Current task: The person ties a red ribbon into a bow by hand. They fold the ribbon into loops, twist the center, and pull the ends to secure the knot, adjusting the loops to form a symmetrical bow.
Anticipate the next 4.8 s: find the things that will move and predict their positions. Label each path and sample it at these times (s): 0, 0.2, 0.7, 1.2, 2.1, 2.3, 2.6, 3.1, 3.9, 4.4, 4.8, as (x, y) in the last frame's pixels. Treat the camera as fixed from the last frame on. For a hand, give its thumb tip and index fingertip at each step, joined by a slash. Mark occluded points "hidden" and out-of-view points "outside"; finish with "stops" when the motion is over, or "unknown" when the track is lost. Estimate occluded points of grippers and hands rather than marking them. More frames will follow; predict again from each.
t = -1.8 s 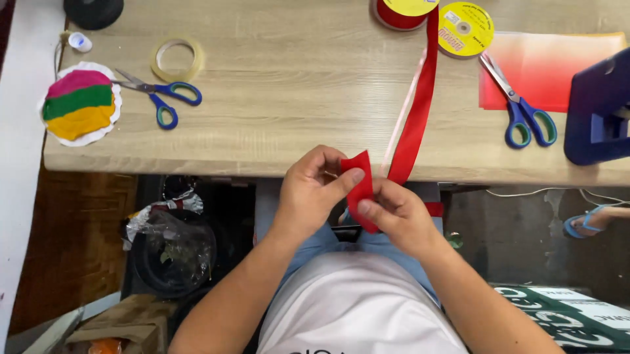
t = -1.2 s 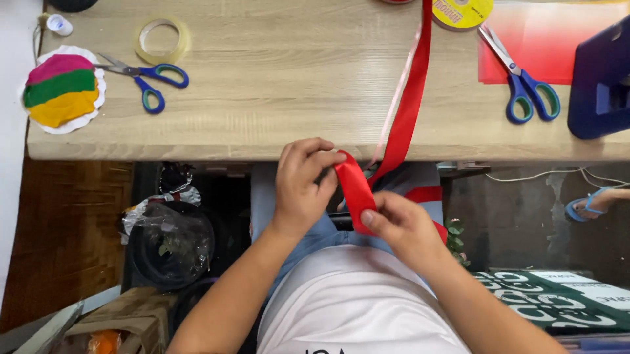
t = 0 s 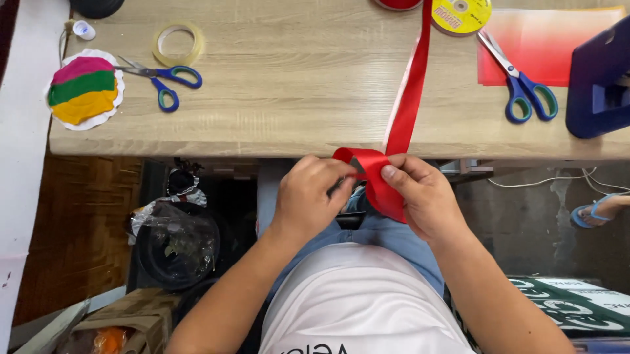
red satin ribbon: (374, 175) (370, 176) (370, 170) (369, 170) (355, 169) (354, 170) (352, 167) (346, 180) (354, 175) (357, 176) (359, 172)
left hand: (354, 176)/(354, 171) (347, 167)/(344, 161) (361, 177)/(354, 166) (360, 177)/(356, 171) (345, 174)/(346, 172) (344, 177)/(343, 174) (350, 178)/(350, 172) (332, 190)/(339, 184) (354, 188)/(352, 184) (358, 182)/(355, 180) (357, 179)/(350, 183)
right hand: (383, 170)/(378, 169) (376, 171)/(376, 157) (373, 166)/(379, 164) (372, 172)/(377, 165) (364, 176)/(369, 169) (363, 176)/(368, 169) (362, 179)/(368, 170) (374, 218)/(382, 190) (364, 185)/(370, 182) (369, 184)/(373, 177) (372, 179)/(378, 173)

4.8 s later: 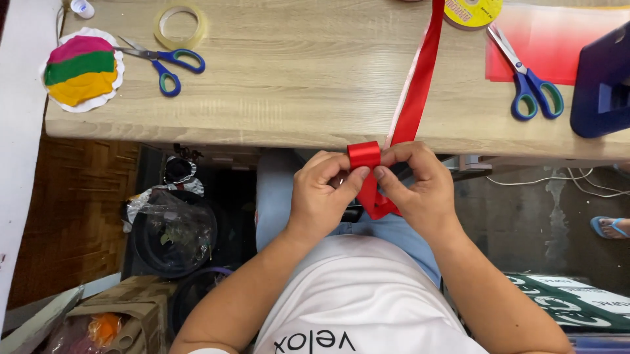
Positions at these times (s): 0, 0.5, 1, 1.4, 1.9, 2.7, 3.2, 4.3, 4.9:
red satin ribbon: (366, 161) (361, 155) (361, 161) (364, 158) (369, 168) (375, 162) (377, 163) (379, 163) (382, 163)
left hand: (364, 168)/(357, 172) (365, 160)/(354, 167) (361, 167)/(348, 174) (369, 169)/(360, 178) (375, 178)/(362, 185) (369, 171)/(359, 169) (375, 176)/(365, 175) (378, 180)/(371, 170) (379, 173)/(374, 174)
right hand: (379, 169)/(385, 163) (372, 160)/(378, 162) (370, 163)/(376, 166) (376, 161)/(381, 160) (375, 169)/(386, 177) (377, 168)/(390, 171) stops

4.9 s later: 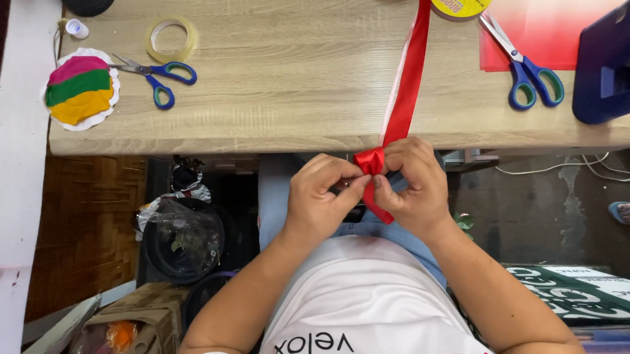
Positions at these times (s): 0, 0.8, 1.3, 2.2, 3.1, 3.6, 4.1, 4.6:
red satin ribbon: (371, 165) (371, 173) (371, 176) (372, 154) (356, 159) (359, 169) (363, 168) (366, 161)
left hand: (367, 176)/(363, 177) (370, 189)/(362, 184) (371, 193)/(364, 179) (374, 162)/(363, 160) (361, 170)/(344, 174) (362, 184)/(348, 180) (367, 180)/(352, 184) (365, 174)/(365, 172)
right hand: (372, 171)/(384, 175) (371, 179)/(378, 184) (374, 187)/(383, 185) (381, 174)/(378, 163) (385, 185)/(366, 170) (383, 195)/(366, 182) (382, 194)/(379, 165) (363, 178)/(373, 176)

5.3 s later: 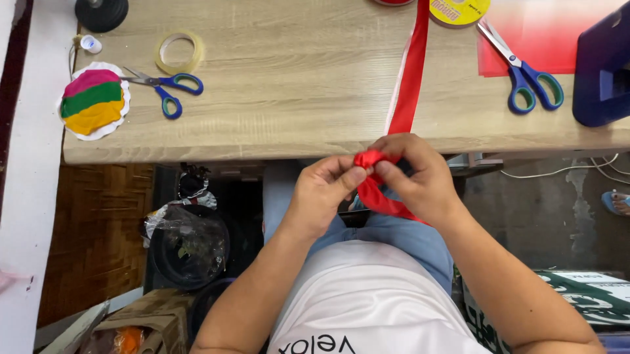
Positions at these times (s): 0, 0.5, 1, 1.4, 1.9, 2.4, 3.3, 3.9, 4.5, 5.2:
red satin ribbon: (369, 165) (360, 160) (340, 158) (357, 176) (373, 176) (375, 174) (377, 172) (379, 170) (382, 173) (382, 174)
left hand: (365, 171)/(365, 170) (352, 149)/(354, 154) (330, 143)/(335, 146) (353, 174)/(356, 177) (365, 170)/(365, 172) (362, 166)/(363, 171) (367, 165)/(366, 167) (373, 169)/(371, 172) (377, 183)/(364, 184) (373, 180)/(366, 185)
right hand: (377, 165)/(378, 157) (365, 184)/(370, 169) (376, 224)/(370, 212) (406, 209)/(389, 202) (384, 174)/(413, 171) (382, 170)/(389, 166) (378, 169)/(381, 165) (376, 174)/(381, 169) (380, 179)/(384, 172) (383, 183)/(390, 179)

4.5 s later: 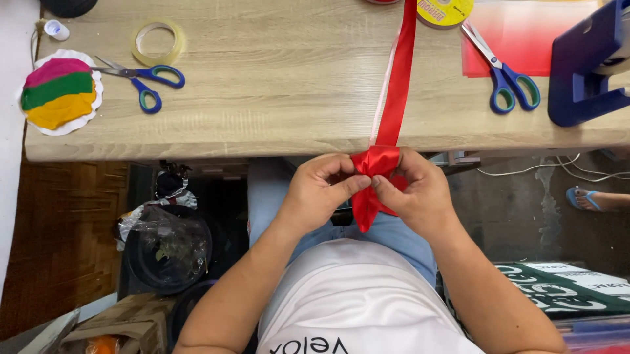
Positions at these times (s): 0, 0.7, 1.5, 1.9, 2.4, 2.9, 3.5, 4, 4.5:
left hand: (369, 180)/(356, 181) (365, 176)/(358, 182) (367, 176)/(360, 183) (369, 182)/(359, 186) (367, 177)/(361, 184) (371, 178)/(365, 184) (367, 174)/(369, 180) (366, 173)/(359, 177) (356, 168)/(358, 173)
right hand: (372, 175)/(376, 168) (375, 180)/(382, 176) (374, 184)/(378, 178) (376, 186)/(385, 182) (374, 188)/(378, 185) (382, 185)/(391, 183) (377, 179)/(381, 177) (378, 184)/(380, 176) (378, 202)/(367, 175)

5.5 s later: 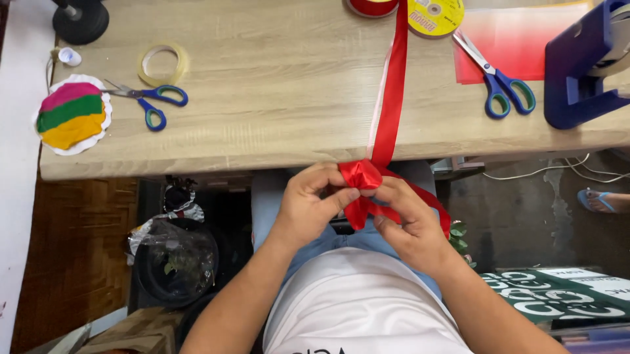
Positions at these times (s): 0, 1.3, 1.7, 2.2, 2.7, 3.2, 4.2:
red satin ribbon: (360, 181) (360, 204) (348, 180) (352, 168) (354, 174) (347, 180) (354, 178)
left hand: (364, 191)/(351, 188) (340, 214)/(345, 214) (330, 170)/(332, 170) (342, 176)/(340, 179) (351, 188)/(347, 190) (341, 176)/(340, 178) (346, 181)/(343, 184)
right hand: (373, 214)/(363, 188) (478, 164)/(459, 158) (374, 157)/(379, 156) (349, 172)/(356, 159) (354, 184)/(358, 178) (349, 166)/(343, 156) (363, 161)/(368, 164)

